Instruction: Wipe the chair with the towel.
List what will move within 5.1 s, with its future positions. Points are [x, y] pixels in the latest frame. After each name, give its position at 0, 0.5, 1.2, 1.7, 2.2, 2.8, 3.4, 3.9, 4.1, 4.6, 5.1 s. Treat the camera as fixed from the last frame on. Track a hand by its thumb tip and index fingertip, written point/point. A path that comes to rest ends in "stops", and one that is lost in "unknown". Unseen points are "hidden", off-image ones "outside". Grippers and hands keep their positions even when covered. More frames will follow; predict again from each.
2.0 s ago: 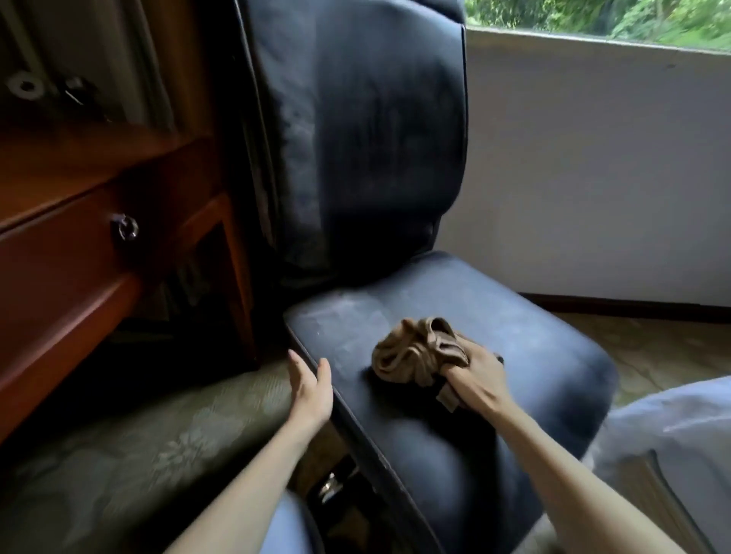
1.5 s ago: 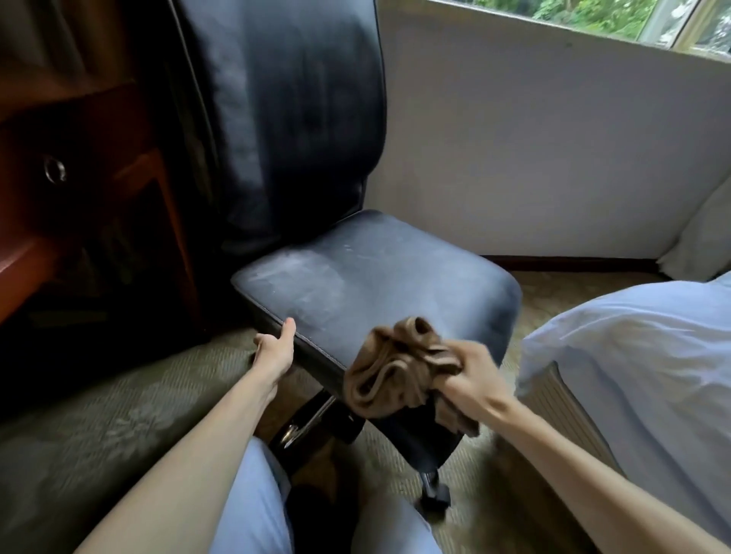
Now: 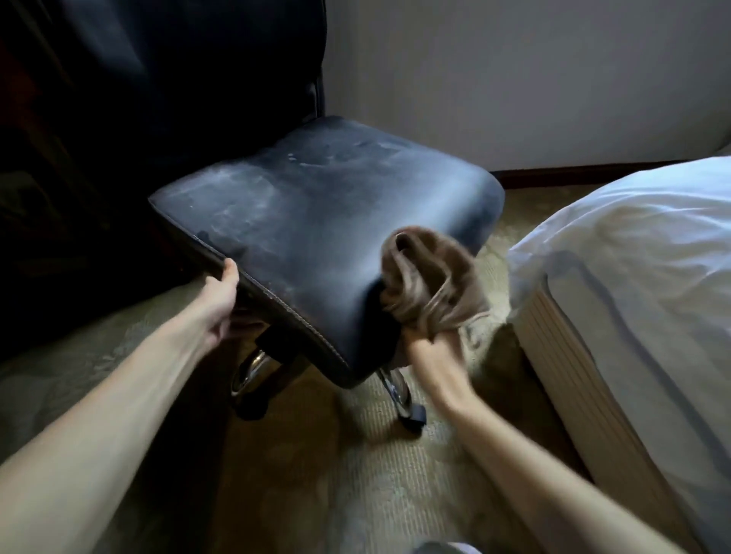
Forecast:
brown towel: [429, 280] [497, 201] [501, 193] [384, 274] [399, 231] [428, 246] [460, 259] [172, 273] [195, 259] [335, 206] [435, 276]
black leather office chair: [291, 194] [284, 183] [291, 184] [294, 183] [272, 178] [257, 175] [246, 181] [223, 173] [211, 169] [238, 180] [250, 191]
left hand: [232, 258]/[235, 275] [227, 252]/[232, 270] [213, 251]/[213, 259] [215, 257]/[219, 268] [250, 271]/[238, 289] [152, 227]/[159, 265] [165, 236]/[177, 250] unknown
right hand: [403, 324]/[399, 314] [496, 234]/[502, 216] [491, 219]/[489, 212] [371, 312]/[399, 264] [402, 265]/[419, 227] [417, 285]/[435, 253] [420, 284]/[461, 276] [141, 315]/[193, 265] [175, 304]/[196, 279] [322, 221]/[360, 203] [404, 294]/[488, 265]

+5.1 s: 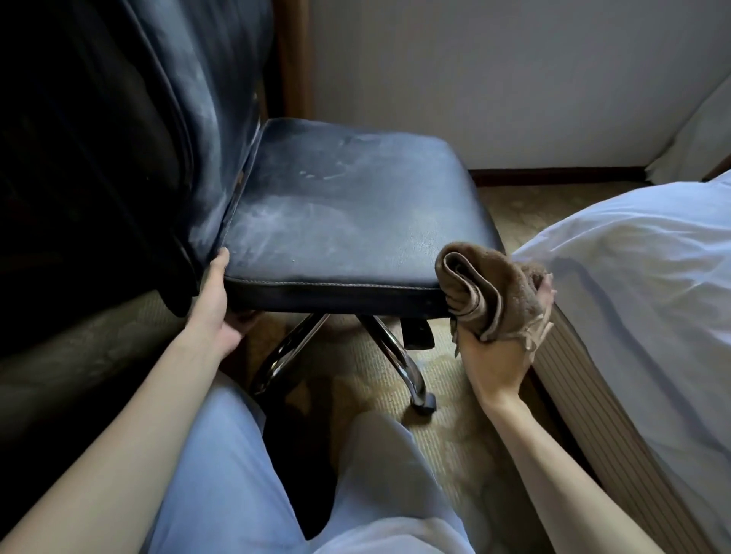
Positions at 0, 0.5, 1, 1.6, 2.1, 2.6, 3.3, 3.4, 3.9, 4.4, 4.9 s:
brown towel: [491, 291] [507, 310] [338, 304] [503, 280] [506, 293] [402, 293] [326, 292] [366, 296] [413, 266] [252, 303] [229, 295]
left hand: [231, 244]/[245, 256] [230, 245]/[246, 256] [232, 251]/[255, 266] [230, 252]/[243, 260] [226, 253]/[238, 260] [221, 250]/[235, 260] [228, 253]/[257, 267] [224, 252]/[241, 261] [228, 257]/[244, 258] [232, 304]/[262, 316] [188, 288]/[249, 308]
right hand: [464, 307]/[539, 282] [479, 326]/[498, 306] [311, 325]/[348, 310] [481, 296]/[510, 294] [474, 298]/[504, 284] [379, 310]/[393, 293] [299, 313]/[311, 281] [340, 310]/[356, 280] [382, 277]/[416, 272] [229, 322]/[254, 291] [232, 318]/[216, 274]

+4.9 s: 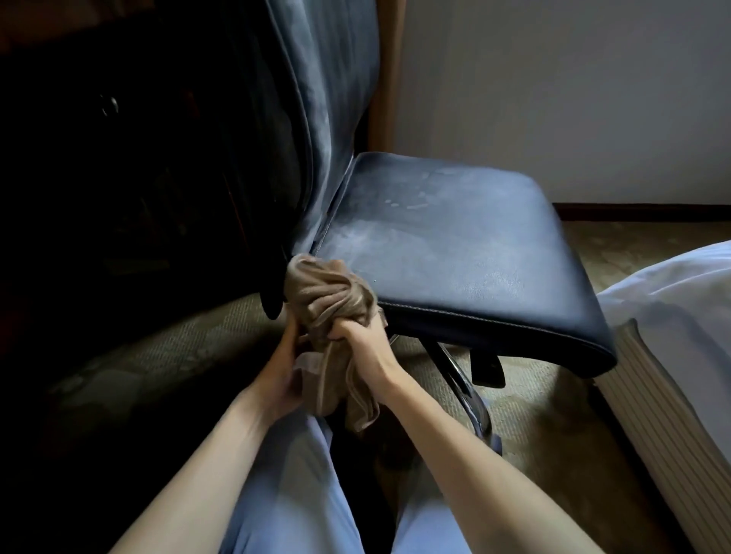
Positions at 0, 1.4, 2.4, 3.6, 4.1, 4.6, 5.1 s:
brown towel: [330, 311] [327, 305] [454, 233] [413, 250] [440, 188] [431, 193] [438, 164]
black leather office chair: [388, 228] [385, 226] [385, 223] [384, 211] [374, 217] stops
left hand: [294, 301]/[338, 324] [265, 301]/[320, 290] [287, 274]/[306, 265] [267, 263]/[298, 260] [269, 268]/[300, 262] [266, 260]/[298, 258] [261, 245]/[294, 249]
right hand: [331, 332]/[321, 291] [341, 334]/[322, 308] [443, 246]/[460, 241] [427, 278]/[430, 258] [446, 209]/[460, 201] [427, 206]/[434, 198] [441, 180]/[447, 154]

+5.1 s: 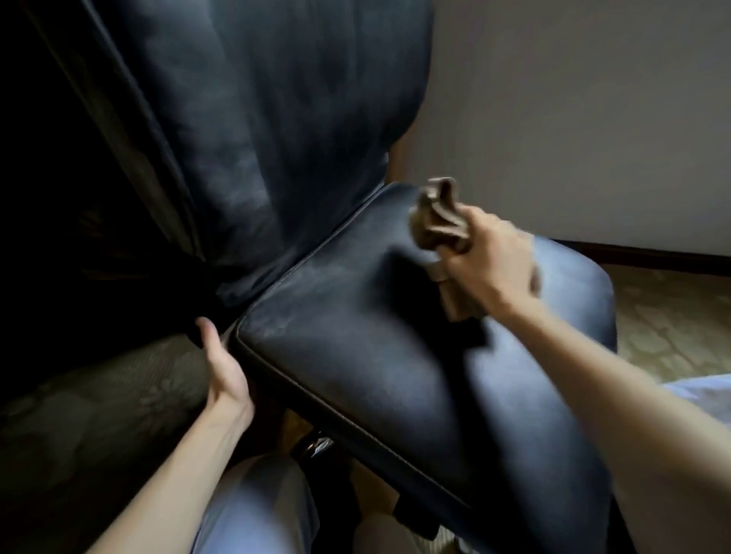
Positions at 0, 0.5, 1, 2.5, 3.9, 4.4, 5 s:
brown towel: [443, 226] [435, 228] [236, 372] [338, 278] [357, 195] [377, 159] [333, 154]
black leather office chair: [354, 274] [354, 262] [360, 267] [367, 241] [360, 154] [360, 100] [355, 56]
left hand: [200, 315]/[253, 309] [194, 295]/[255, 295] [194, 322]/[257, 321] [191, 354]/[246, 357] [114, 140]/[163, 145] [100, 27]/[164, 52] outside
right hand: [444, 249]/[457, 212] [426, 247]/[442, 241] [242, 414]/[258, 376] [309, 306]/[307, 277] [346, 192]/[333, 195] [368, 158]/[376, 162] [300, 162]/[337, 152]

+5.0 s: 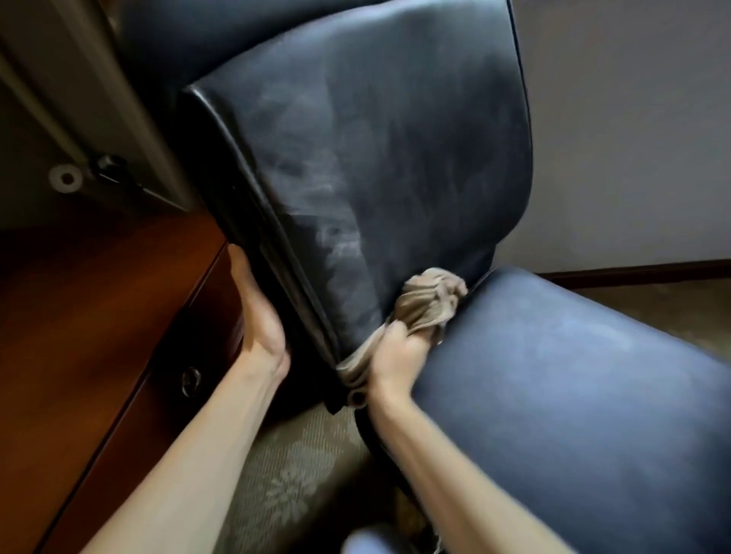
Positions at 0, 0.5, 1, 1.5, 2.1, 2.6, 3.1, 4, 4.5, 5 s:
brown towel: [420, 306] [528, 249] [441, 242] [422, 282] [345, 254] [316, 166] [364, 348] [311, 13] [297, 188] [239, 204]
black leather office chair: [440, 263] [450, 301] [451, 291] [451, 279] [445, 300] [441, 304] [445, 273] [428, 309] [431, 304] [428, 314]
left hand: [238, 243]/[285, 228] [247, 259]/[285, 248] [257, 260]/[279, 250] [259, 264]/[288, 264] [253, 286]/[282, 276] [253, 282]/[282, 276] [214, 305]/[284, 284] [124, 175]/[189, 175] [134, 164]/[206, 180] [169, 220]/[208, 206]
right hand: [397, 323]/[421, 299] [510, 275]/[530, 240] [425, 284]/[452, 258] [434, 308]/[442, 274] [338, 307]/[340, 280] [339, 225]/[322, 173] [372, 371]/[360, 382] [352, 115]/[331, 14] [349, 236]/[301, 170] [286, 279]/[242, 219]

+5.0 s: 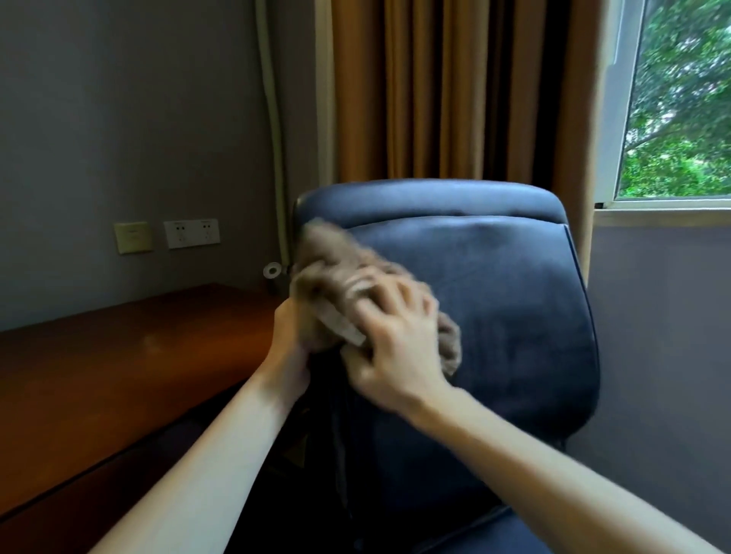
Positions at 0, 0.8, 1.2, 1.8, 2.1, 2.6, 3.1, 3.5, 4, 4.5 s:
brown towel: [348, 291] [480, 239] [344, 392] [369, 492] [348, 373] [373, 531] outside outside outside outside
black leather office chair: [468, 457] [462, 443] [469, 476] [446, 467] [407, 502] [443, 477] [431, 481] [442, 492] [435, 504] [421, 498]
left hand: [310, 293]/[335, 295] [303, 294]/[337, 303] [299, 332]/[349, 352] [258, 328]/[331, 350] [244, 325]/[328, 357] [308, 391]/[334, 387] [295, 408]/[339, 420] [292, 416]/[339, 430] [279, 423]/[331, 427] [273, 438]/[332, 463]
right hand: [353, 348]/[346, 302] [471, 276]/[486, 240] [360, 416]/[333, 399] [298, 553]/[319, 527] [298, 431]/[314, 417] outside outside outside outside outside

